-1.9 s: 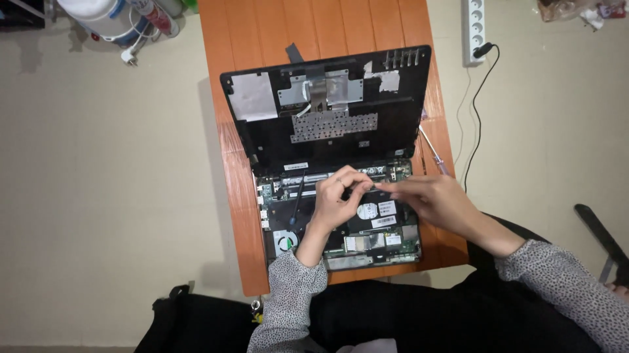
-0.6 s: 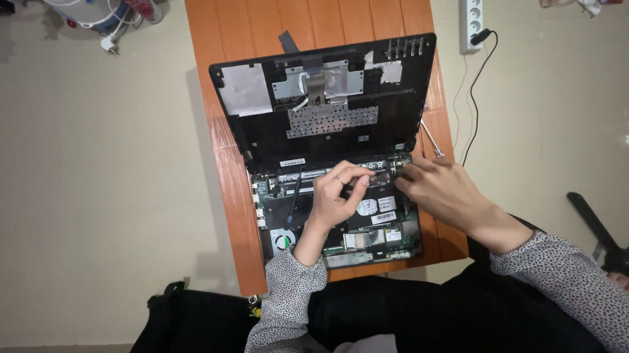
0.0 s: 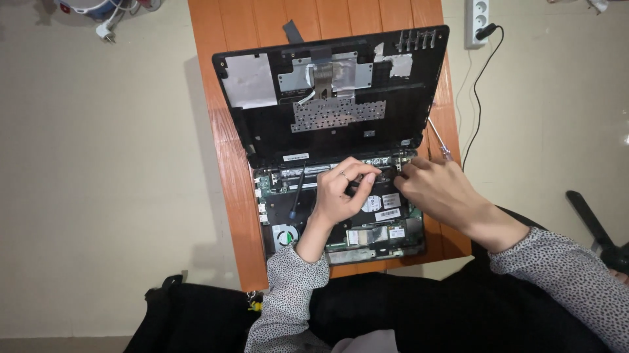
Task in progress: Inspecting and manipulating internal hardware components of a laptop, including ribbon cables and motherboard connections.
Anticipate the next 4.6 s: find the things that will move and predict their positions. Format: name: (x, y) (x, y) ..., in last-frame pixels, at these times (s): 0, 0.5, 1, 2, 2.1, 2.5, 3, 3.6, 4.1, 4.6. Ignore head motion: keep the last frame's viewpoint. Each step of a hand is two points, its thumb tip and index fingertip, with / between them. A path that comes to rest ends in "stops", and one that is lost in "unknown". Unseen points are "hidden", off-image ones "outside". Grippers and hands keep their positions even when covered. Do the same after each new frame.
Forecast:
right hand: (413, 174)/(406, 181) (413, 174)/(407, 182) (413, 177)/(407, 183) (418, 177)/(403, 179) (417, 177)/(403, 178) (420, 175)/(405, 177) (424, 180)/(407, 181) (426, 183)/(410, 180) (408, 179)/(399, 176) (397, 185)/(388, 174)

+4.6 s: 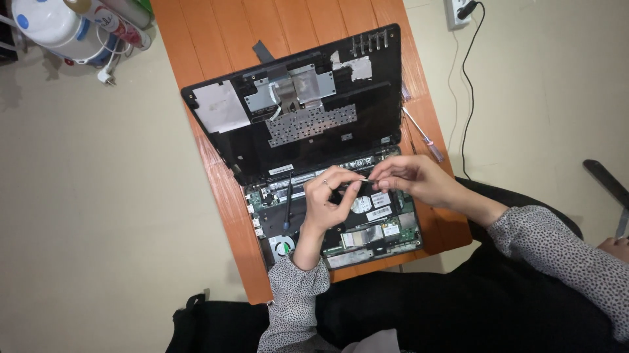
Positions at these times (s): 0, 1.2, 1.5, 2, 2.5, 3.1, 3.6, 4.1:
short flat ribbon cable: (369, 180) (355, 185) (354, 184) stops
left hand: (358, 181)/(363, 180) (347, 182)/(355, 185) (350, 182)/(354, 183) stops
right hand: (381, 186)/(370, 176) (361, 192)/(354, 181) (360, 188)/(354, 178) stops

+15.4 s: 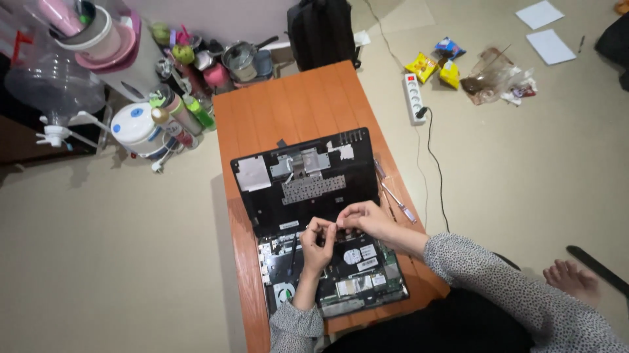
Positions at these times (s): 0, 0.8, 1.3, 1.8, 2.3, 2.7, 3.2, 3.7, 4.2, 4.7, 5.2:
short flat ribbon cable: (336, 225) (340, 226) (364, 239) (360, 227) (356, 230) stops
right hand: (340, 224)/(338, 222) (345, 227)/(344, 225) (357, 242)/(354, 239) (380, 230)/(381, 232) (374, 229)/(372, 232) (373, 230)/(372, 234) (374, 231)/(372, 235) (373, 232)/(373, 236) (373, 237)/(374, 240) (369, 237)/(372, 242) (369, 233)/(367, 237)

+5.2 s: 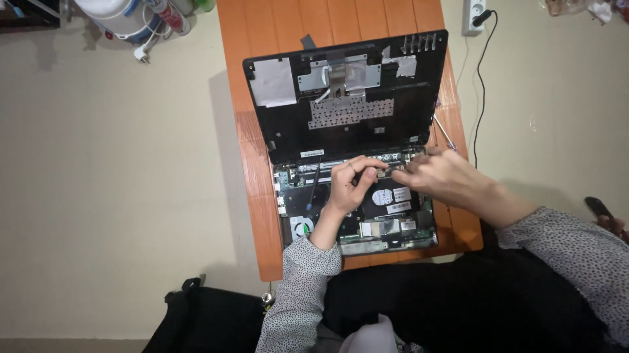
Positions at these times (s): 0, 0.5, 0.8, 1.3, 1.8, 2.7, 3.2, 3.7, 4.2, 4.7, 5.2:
short flat ribbon cable: (394, 168) (398, 163) (410, 167) (420, 165) (453, 157) (443, 181) (454, 119) (453, 121) stops
left hand: (376, 168)/(387, 166) (381, 168)/(389, 164) (394, 177)/(395, 164) (395, 174)/(395, 172) (396, 169)/(397, 172) (393, 165)/(395, 170) (393, 166)/(396, 170) (393, 164)/(401, 164) (394, 169)/(397, 168) (394, 169)/(395, 170) (395, 170)/(394, 174)
right hand: (411, 170)/(408, 174) (423, 157)/(417, 164) (422, 164)/(430, 167) (421, 171)/(416, 162) (460, 153)/(459, 154) (467, 180)/(457, 187) (466, 133)/(464, 125) (435, 142)/(428, 134) (404, 167)/(409, 165) stops

